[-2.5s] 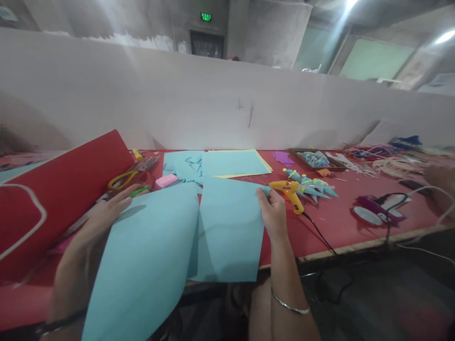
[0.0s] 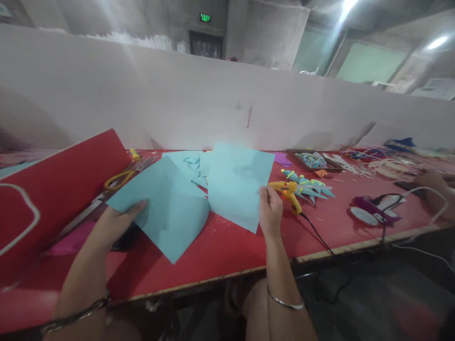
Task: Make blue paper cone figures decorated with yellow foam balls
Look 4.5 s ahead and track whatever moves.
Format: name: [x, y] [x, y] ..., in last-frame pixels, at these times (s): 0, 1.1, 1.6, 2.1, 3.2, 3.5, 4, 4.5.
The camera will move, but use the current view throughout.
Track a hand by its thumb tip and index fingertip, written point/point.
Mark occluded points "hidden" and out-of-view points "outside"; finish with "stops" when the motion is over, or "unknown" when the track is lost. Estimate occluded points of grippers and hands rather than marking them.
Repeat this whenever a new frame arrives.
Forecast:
light blue paper sheet: [165, 206] [112, 189] [109, 179] [130, 177] [184, 184] [198, 199] [203, 207] [204, 219]
light blue paper half sheet: [238, 185] [259, 180] [228, 188] [230, 163] stops
left hand: [145, 201]/[145, 197] [87, 189]/[116, 208] [94, 196]/[115, 209] [115, 193]/[122, 201] [162, 195]/[162, 191] [188, 215]/[190, 208] [198, 220]/[201, 216] [206, 236]/[208, 238]
right hand: [264, 187]/[267, 203] [288, 187]/[282, 198] [254, 186]/[256, 182] [230, 173]/[236, 167] [216, 208]/[208, 197] [200, 217]/[200, 204] [204, 218]/[206, 211] [202, 223]/[206, 210]

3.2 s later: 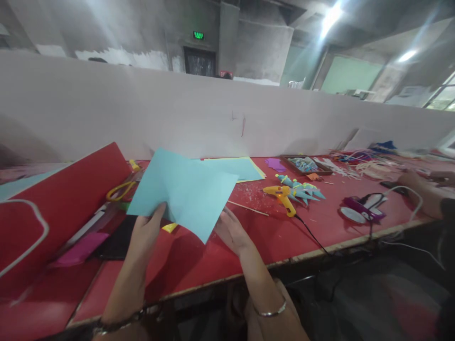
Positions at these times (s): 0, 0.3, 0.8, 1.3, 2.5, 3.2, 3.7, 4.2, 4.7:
light blue paper sheet: [185, 192] [199, 205] [204, 212] [205, 224] [206, 219] [210, 222] stops
left hand: [165, 203]/[164, 200] [191, 220]/[192, 214] [200, 225]/[203, 221] [208, 240]/[210, 243] [209, 238]/[208, 243] [207, 243]/[202, 250] [208, 238]/[198, 251] [207, 235]/[196, 250] [206, 234]/[192, 256]
right hand: [217, 212]/[209, 203] [202, 221]/[201, 210] [206, 223]/[207, 216] [204, 228]/[207, 216] [204, 226]/[210, 212] [217, 215]/[215, 214] [215, 216]/[214, 215] [219, 213]/[215, 212] [230, 207]/[229, 222]

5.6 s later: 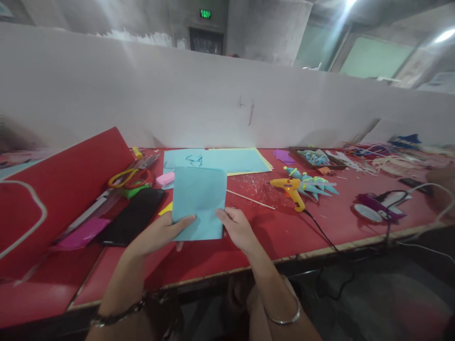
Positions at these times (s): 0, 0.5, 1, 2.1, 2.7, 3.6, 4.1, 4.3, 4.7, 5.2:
light blue paper sheet: [199, 203] [190, 200] [180, 198] [181, 229] [188, 248] [193, 254] [192, 255] [195, 234] [206, 240] [199, 260]
left hand: [197, 219]/[186, 233] [189, 216]/[176, 238] [181, 214]/[165, 238] [183, 218]/[184, 212] [193, 226]/[195, 219] [197, 230]/[200, 227] [198, 232]/[200, 229] [194, 220]/[198, 212] [180, 206]/[190, 191] [205, 217]/[191, 236]
right hand: [216, 209]/[221, 225] [212, 212]/[221, 231] [201, 224]/[209, 245] [200, 243]/[216, 257] [204, 228]/[221, 244] [216, 210]/[221, 223] [226, 203]/[230, 220] [214, 212]/[216, 221] [223, 215]/[223, 223] [208, 222]/[204, 227]

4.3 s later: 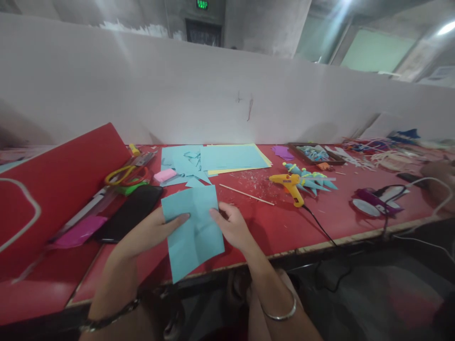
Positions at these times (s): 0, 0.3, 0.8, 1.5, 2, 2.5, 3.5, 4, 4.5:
light blue paper sheet: [193, 230] [205, 236] [197, 256] [181, 236] [198, 245] [201, 249] [202, 241] [197, 245] [193, 247]
left hand: [191, 216]/[196, 209] [177, 202]/[188, 187] [203, 213]/[190, 232] [161, 204]/[156, 218] [208, 212]/[208, 214] [200, 212]/[198, 218] [196, 216]/[189, 228] [191, 221]/[188, 230] [185, 218]/[186, 226]
right hand: [212, 208]/[215, 217] [221, 211]/[221, 219] [206, 219]/[202, 223] [230, 199]/[224, 205] [207, 217]/[209, 226] [214, 206]/[224, 222] [220, 206]/[214, 200] [226, 211]/[223, 217] [202, 219]/[203, 224]

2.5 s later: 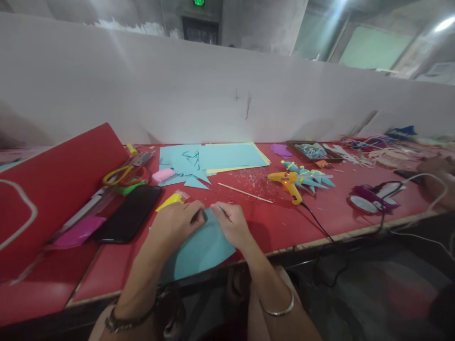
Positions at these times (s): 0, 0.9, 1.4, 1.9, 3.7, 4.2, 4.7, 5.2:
light blue paper sheet: [199, 248] [201, 240] [195, 245] [191, 247] [197, 243] [187, 231] [197, 247] [214, 203]
left hand: [198, 212]/[196, 217] [194, 216]/[187, 228] [189, 221]/[186, 230] [183, 218]/[184, 226] unknown
right hand: [212, 206]/[222, 222] [218, 206]/[212, 200] [225, 211]/[222, 216] [201, 219]/[201, 224] [215, 217]/[213, 222] [226, 203]/[220, 203] [207, 217]/[206, 225] [240, 191]/[235, 195]

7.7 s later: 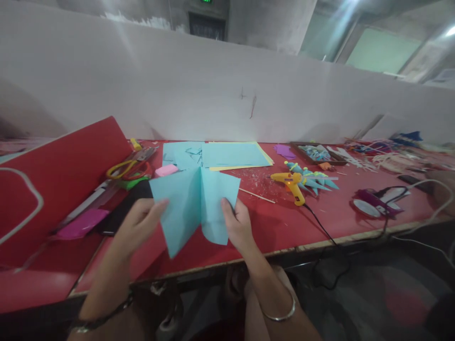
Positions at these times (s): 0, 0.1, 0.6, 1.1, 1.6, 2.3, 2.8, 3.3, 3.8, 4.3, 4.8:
light blue paper sheet: [206, 207] [210, 206] [203, 230] [214, 233] [215, 231] [231, 207] [254, 197] [230, 215] [230, 212] [221, 214] [224, 222]
light blue paper quarter sheet: [178, 208] [174, 205] [166, 256] [171, 256] [173, 246] [177, 216] [164, 202] [179, 192] [170, 193] stops
left hand: [169, 201]/[160, 219] [158, 193]/[151, 200] [178, 191]/[175, 193] [186, 195]/[173, 213] [182, 190]/[169, 209] [162, 190]/[158, 198] [135, 186]/[135, 189] [181, 197]/[169, 175] [221, 212]/[210, 187] [207, 210]/[202, 191] [209, 215]/[207, 194]
right hand: [221, 201]/[215, 204] [222, 201]/[214, 201] [216, 213]/[208, 215] [232, 196]/[232, 211] [229, 196]/[237, 213] [249, 185]/[254, 202] [277, 182]/[269, 189] [247, 190]/[243, 192] [249, 189]/[246, 181] [244, 230]/[234, 234] [245, 232]/[236, 236]

